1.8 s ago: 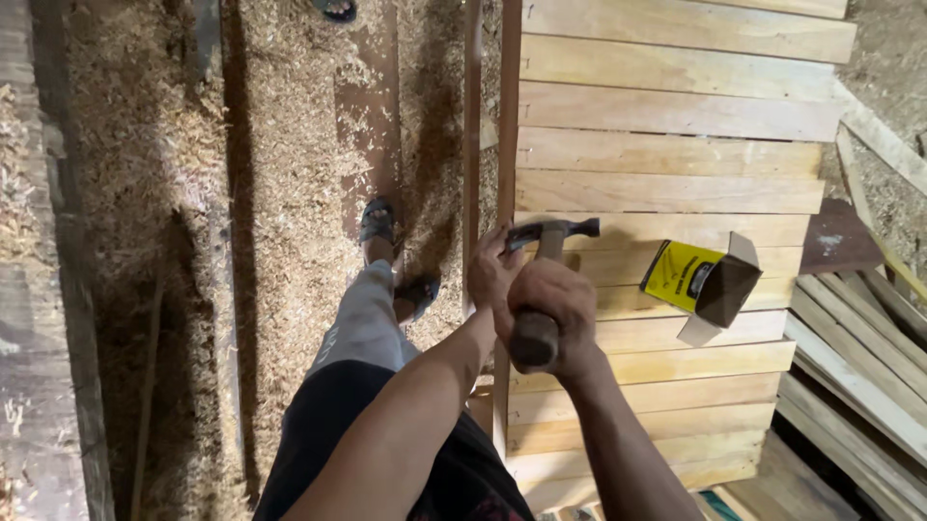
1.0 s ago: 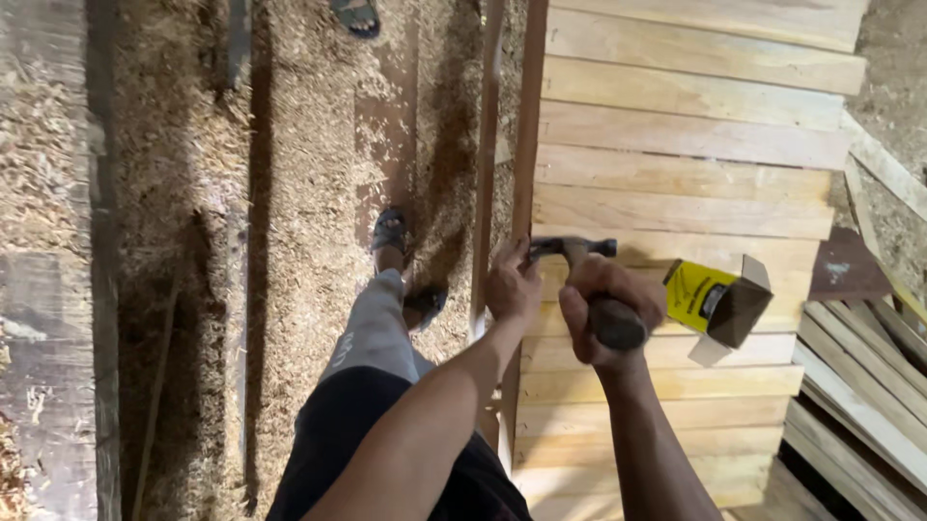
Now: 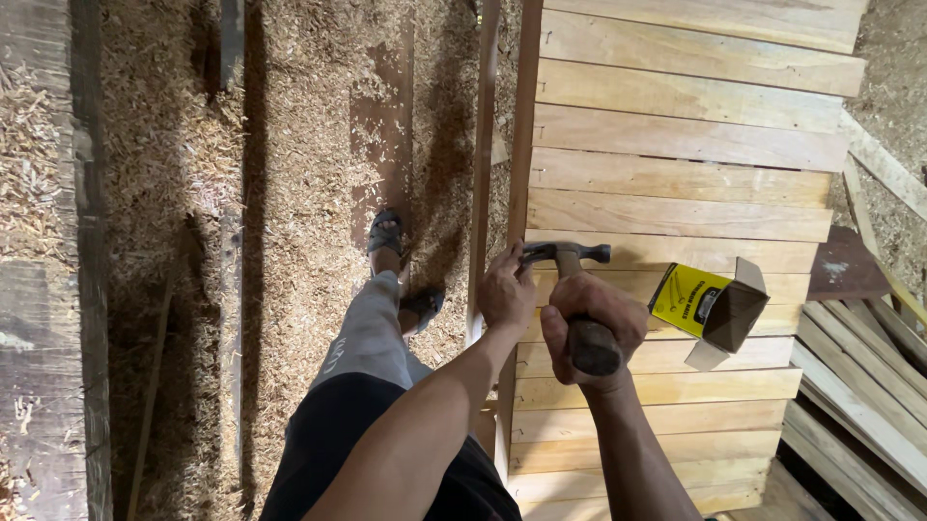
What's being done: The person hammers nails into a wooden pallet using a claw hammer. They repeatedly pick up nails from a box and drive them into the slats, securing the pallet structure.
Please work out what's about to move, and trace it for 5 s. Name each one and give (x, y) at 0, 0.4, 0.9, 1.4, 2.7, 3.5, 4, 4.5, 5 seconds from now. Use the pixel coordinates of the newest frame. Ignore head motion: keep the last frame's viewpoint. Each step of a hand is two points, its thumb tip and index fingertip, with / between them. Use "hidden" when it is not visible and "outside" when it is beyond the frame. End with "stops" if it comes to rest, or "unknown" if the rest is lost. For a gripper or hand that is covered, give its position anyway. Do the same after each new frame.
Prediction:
claw hammer with wooden handle: (577, 285) (578, 288) (581, 288) (577, 292) (619, 383) (577, 336) (568, 348) (568, 332) (518, 299)
left hand: (529, 264)/(520, 242) (528, 264)/(520, 241) (528, 266)/(519, 242) (529, 262)/(520, 241) (524, 250)/(516, 237) (522, 254)/(515, 238) (531, 234)/(554, 246) (514, 234)/(543, 252) (513, 248)/(536, 257)
right hand: (549, 301)/(562, 317) (549, 304)/(565, 319) (551, 304)/(564, 319) (543, 317)/(554, 321) (661, 453)/(627, 413) (549, 354)/(544, 363) (538, 348)/(532, 353) (553, 323)/(540, 331) (498, 266)/(481, 266)

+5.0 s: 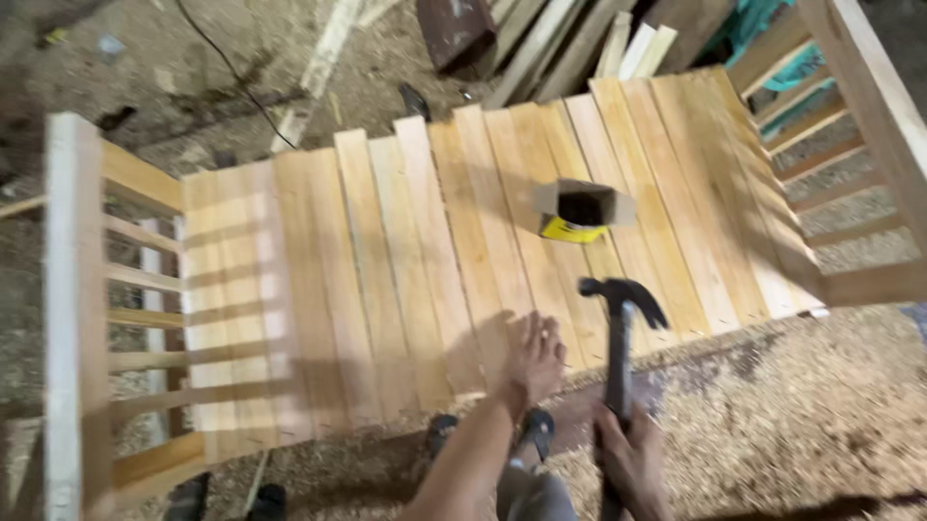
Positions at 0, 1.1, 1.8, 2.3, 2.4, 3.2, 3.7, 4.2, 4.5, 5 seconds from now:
claw hammer with wooden handle: (618, 379) (617, 382) (561, 493) (539, 465) (540, 465) (547, 461) (576, 453) (569, 457) (586, 446) (588, 426)
left hand: (558, 362)/(556, 335) (557, 384)/(562, 330) (551, 366)/(562, 333) (548, 362)/(561, 331) (551, 361)/(563, 329) (549, 362)/(562, 331) (553, 363)/(564, 331) (556, 365)/(564, 332) (548, 360)/(559, 330) (551, 358)/(566, 326)
right hand: (598, 406)/(600, 417) (601, 402)/(604, 403) (576, 477)/(560, 477) (561, 449)/(538, 456) (562, 450)/(542, 456) (569, 445)/(553, 452) (568, 444)/(570, 453) (561, 455)/(572, 446) (565, 454)/(578, 458) (569, 438)/(580, 444)

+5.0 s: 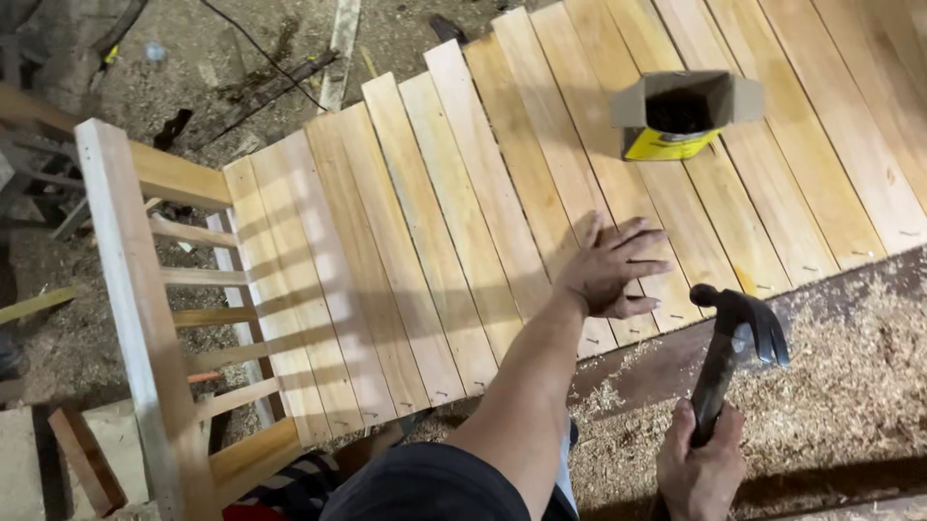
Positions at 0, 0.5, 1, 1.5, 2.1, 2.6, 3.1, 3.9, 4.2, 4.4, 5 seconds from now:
claw hammer with wooden handle: (710, 391) (705, 390) (708, 393) (714, 426) (700, 414) (691, 422) (714, 463) (715, 459) (718, 453) (718, 443) (704, 432)
left hand: (650, 310)/(666, 268) (651, 312)/(672, 265) (650, 312)/(673, 260) (662, 309)/(671, 262) (657, 306)/(668, 259) (659, 304)/(669, 255) (660, 300)/(685, 259) stops
right hand: (685, 407)/(701, 413) (684, 404)/(700, 416) (685, 404)/(695, 414) (711, 423)/(705, 413) (694, 409)/(689, 403) (691, 402)/(679, 409) (721, 428)/(713, 424) (719, 428)/(714, 425) (731, 419)/(720, 422) (732, 409)/(717, 410) (724, 404)/(710, 403)

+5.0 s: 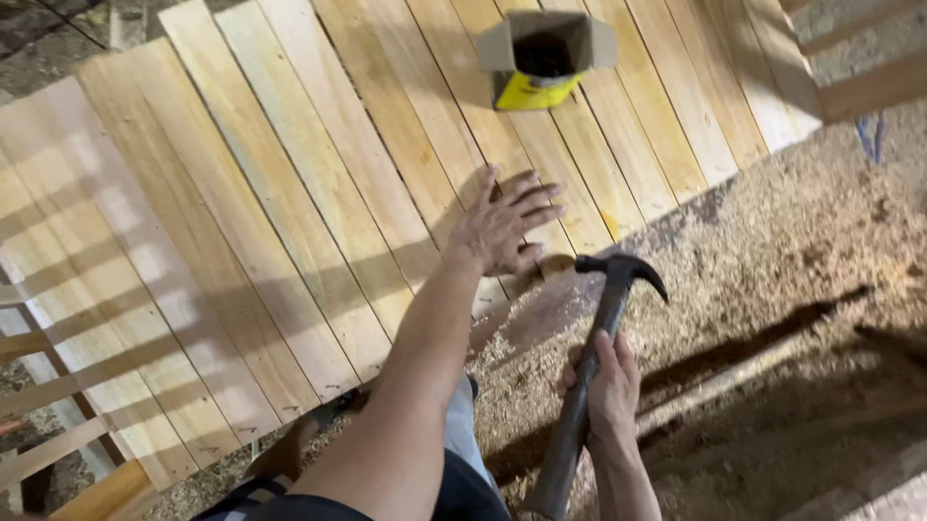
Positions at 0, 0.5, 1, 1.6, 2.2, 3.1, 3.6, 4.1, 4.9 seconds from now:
claw hammer with wooden handle: (591, 365) (587, 352) (598, 348) (590, 339) (608, 346) (607, 352) (610, 354) (593, 356) (534, 352)
left hand: (543, 251)/(560, 207) (549, 249)/(566, 205) (545, 253)/(561, 209) (548, 251)/(565, 207) (546, 253)/(560, 208) (544, 254)/(563, 213) (541, 264)/(562, 234) (535, 260)/(560, 230) (528, 260)/(553, 225)
right hand: (605, 337)/(593, 338) (609, 330)/(585, 337) (617, 327)/(593, 333) (601, 320)/(585, 323) (621, 324)/(608, 327) (623, 331)/(609, 326) (634, 321)/(606, 330) (606, 335)/(589, 333) (545, 332)/(551, 322)

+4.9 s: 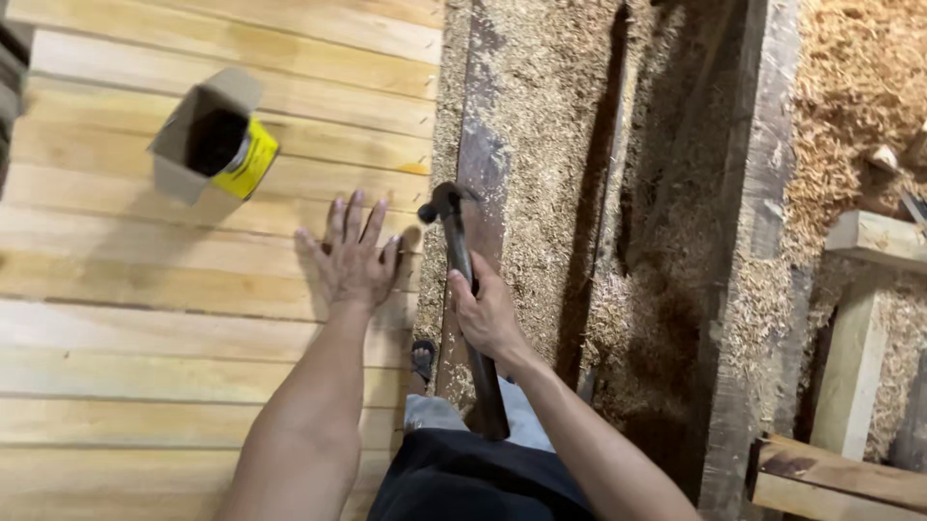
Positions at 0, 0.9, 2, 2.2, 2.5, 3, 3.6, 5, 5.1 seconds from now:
claw hammer with wooden handle: (465, 292) (456, 295) (457, 292) (456, 293) (458, 292) (462, 290) (494, 246) (476, 209) (476, 207)
left hand: (397, 241)/(382, 200) (392, 233)/(386, 189) (392, 231)/(384, 190) (396, 241)/(384, 201) (389, 231)/(384, 190) (396, 231)/(386, 192) (411, 203)/(398, 161) (387, 188)/(377, 152) (386, 191)/(374, 154)
right hand: (454, 276)/(453, 261) (446, 289)/(461, 257) (448, 289)/(467, 254) (445, 290)/(457, 253) (448, 286)/(459, 254) (447, 283)/(464, 252) (487, 217)/(477, 224) (461, 209)/(469, 209) (462, 205)/(471, 208)

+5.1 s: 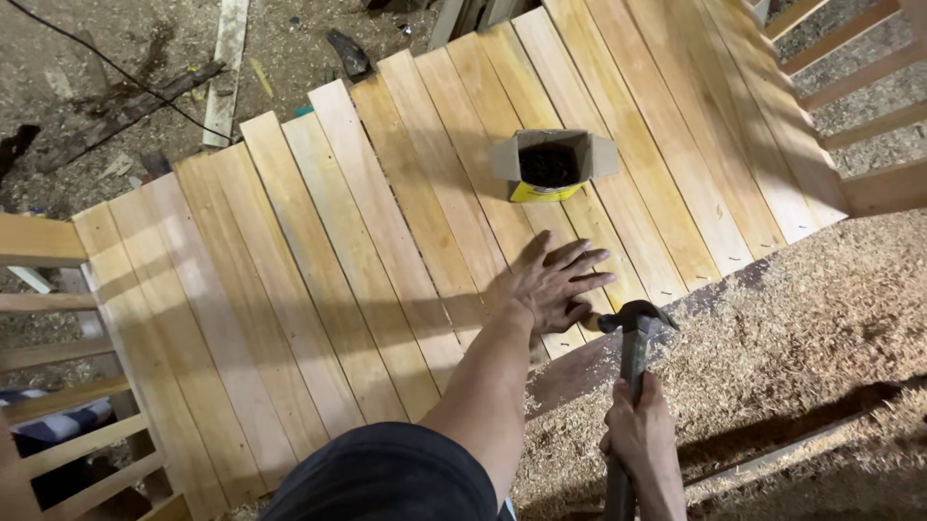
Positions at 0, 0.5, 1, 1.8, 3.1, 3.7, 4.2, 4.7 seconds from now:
claw hammer with wooden handle: (629, 398) (626, 428) (649, 437) (637, 419) (624, 437) (654, 428) (643, 428) (675, 410)
left hand: (586, 307)/(609, 277) (584, 310)/(608, 278) (591, 323)/(607, 284) (577, 317)/(603, 283) (601, 318)/(632, 287) (593, 315)/(611, 296) stops
right hand: (622, 385)/(623, 392) (621, 386)/(624, 381) (664, 406)/(653, 395) (656, 395)/(636, 394) (654, 412)/(637, 413) (676, 392)/(662, 399) (664, 390)/(643, 393) (687, 382)/(678, 379)

